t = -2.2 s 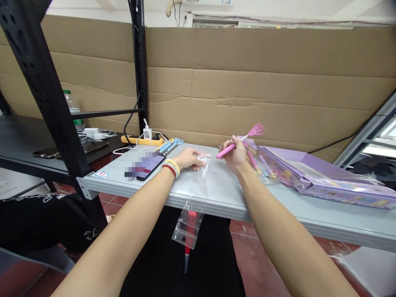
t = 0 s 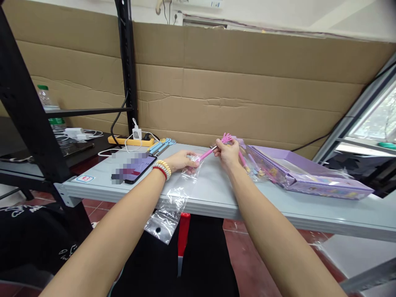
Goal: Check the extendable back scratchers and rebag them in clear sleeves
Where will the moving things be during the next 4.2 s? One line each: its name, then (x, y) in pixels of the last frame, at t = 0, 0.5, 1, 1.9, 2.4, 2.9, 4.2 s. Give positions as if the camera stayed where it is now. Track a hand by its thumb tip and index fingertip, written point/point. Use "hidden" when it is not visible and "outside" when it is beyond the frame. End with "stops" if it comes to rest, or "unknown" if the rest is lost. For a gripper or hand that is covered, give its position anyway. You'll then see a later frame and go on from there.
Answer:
pink extendable back scratcher: (212, 150) (225, 148) (224, 155) (225, 154) (226, 153) (222, 156) (211, 160)
clear plastic sleeve: (174, 200) (172, 206) (173, 204) (189, 157) (196, 136) (189, 136) (177, 138)
left hand: (202, 166)/(200, 157) (200, 167)/(199, 159) (202, 166)/(204, 157) (200, 142)/(203, 148) (183, 143)/(177, 141) (178, 140)/(182, 152) (185, 147)/(183, 147)
right hand: (215, 138)/(228, 138) (236, 136)/(235, 142) (207, 146)/(212, 147) unknown

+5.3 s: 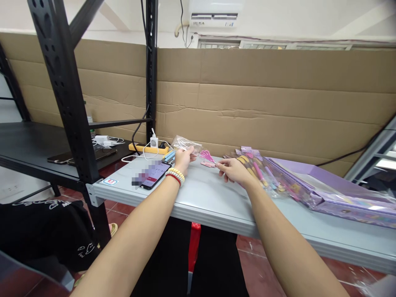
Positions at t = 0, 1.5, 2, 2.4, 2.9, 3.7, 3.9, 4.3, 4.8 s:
pink extendable back scratcher: (219, 167) (208, 164) (206, 156) (206, 156) (203, 159) (207, 155) (202, 155) (199, 155) (198, 152)
clear plastic sleeve: (186, 144) (183, 142) (192, 144) (183, 135) (167, 132) (161, 134) (170, 138) (183, 144) (191, 148)
left hand: (195, 146)/(192, 150) (193, 146)/(190, 145) (211, 157)/(206, 156) (208, 151)/(208, 158) (193, 144)/(192, 147) (188, 140)/(184, 146) (192, 142)/(188, 147) (201, 148)/(197, 152) (203, 150)/(201, 154)
right hand: (214, 166)/(216, 170) (209, 165)/(217, 172) (212, 161)/(217, 159) (209, 163)/(214, 164) (212, 171)/(215, 174) (220, 166)/(221, 163) (215, 167)/(217, 165) (207, 169)/(212, 163) (210, 168)/(215, 162)

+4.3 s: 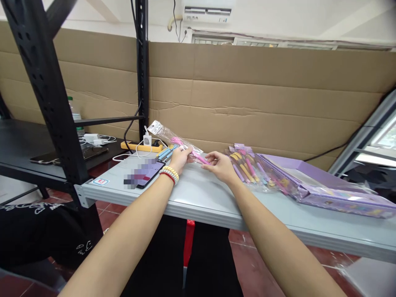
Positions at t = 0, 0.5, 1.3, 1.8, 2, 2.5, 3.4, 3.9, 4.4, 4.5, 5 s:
pink extendable back scratcher: (192, 153) (191, 150) (190, 148) (191, 147) (192, 148) (192, 146) (187, 146) (189, 141) (199, 140) (200, 140) (208, 141)
clear plastic sleeve: (176, 142) (184, 146) (186, 143) (188, 143) (190, 144) (190, 143) (184, 143) (187, 136) (198, 134) (199, 134) (208, 136)
left hand: (194, 146)/(190, 150) (196, 148)/(194, 152) (203, 154)/(198, 157) (205, 156)/(201, 158) (207, 156)/(202, 159) (206, 159)/(201, 158) (199, 155)/(194, 155) (201, 159)/(197, 157) (209, 166)/(206, 158) (208, 168)/(207, 158) (208, 166)/(205, 164)
right hand: (200, 167)/(205, 160) (203, 165)/(208, 160) (202, 168)/(204, 159) (199, 168)/(206, 161) (199, 168)/(206, 162) (199, 168)/(206, 163) (202, 177)/(201, 171) (202, 166)/(204, 167) (204, 162)/(207, 164) (203, 161)/(208, 161) (203, 161)/(210, 167)

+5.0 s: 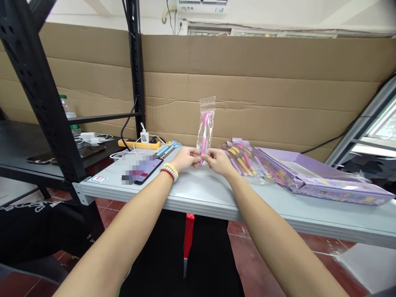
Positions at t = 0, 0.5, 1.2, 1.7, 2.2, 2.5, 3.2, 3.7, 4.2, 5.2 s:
pink extendable back scratcher: (205, 136) (203, 138) (203, 139) (206, 142) (212, 141) (196, 149) (186, 136) (190, 137) (193, 141) (207, 151)
clear plastic sleeve: (205, 130) (203, 133) (203, 134) (205, 137) (212, 137) (195, 144) (188, 129) (192, 130) (196, 135) (213, 147)
small pink label card: hidden hidden hidden hidden (200, 156) (200, 156) (200, 156) (202, 156) (214, 142) (231, 143)
left hand: (205, 160)/(203, 159) (202, 159)/(201, 158) (203, 159)/(203, 162) (205, 147)/(206, 160) (198, 152)/(196, 161) (196, 146)/(194, 155) (186, 144)/(188, 149) (188, 146)/(189, 151) (191, 150)/(193, 154) (198, 159)/(197, 164)
right hand: (201, 155)/(208, 161) (198, 155)/(206, 160) (199, 157)/(205, 167) (201, 162)/(212, 167) (207, 160)/(209, 165) (198, 168)/(202, 172) (199, 158)/(196, 157) (204, 159)/(205, 160) (214, 144)/(212, 149) (226, 145)/(230, 148)

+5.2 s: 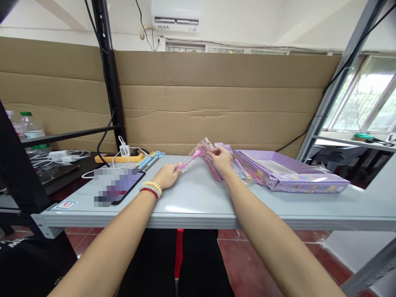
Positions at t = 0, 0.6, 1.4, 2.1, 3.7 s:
pink extendable back scratcher: (189, 160) (192, 165) (192, 164) (192, 165) (167, 146)
clear plastic sleeve: (194, 155) (197, 162) (200, 159) (198, 161) (167, 137)
small pink label card: (210, 149) (217, 148) (221, 147) (216, 150) (166, 118)
left hand: (180, 169)/(181, 174) (183, 172)/(182, 179) (183, 171)/(184, 177) (182, 172)/(183, 177) (168, 149)/(169, 156)
right hand: (206, 152)/(211, 154) (217, 149)/(219, 150) (219, 149)/(219, 144) (214, 148)/(215, 148) (179, 182)/(181, 159)

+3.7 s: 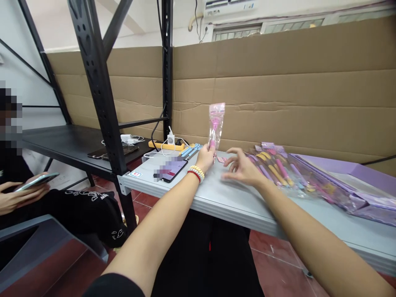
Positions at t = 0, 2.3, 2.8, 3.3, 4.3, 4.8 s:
pink extendable back scratcher: (213, 138) hidden (291, 159) (294, 160) stops
clear plastic sleeve: (215, 130) hidden (289, 156) (292, 158) stops
small pink label card: (217, 110) hidden (277, 139) stops
left hand: (214, 141)/(213, 148) (211, 189)/(209, 180) (208, 199)/(208, 185) (210, 184)/(209, 180) (194, 166)/(191, 161) (171, 178)/(151, 157)

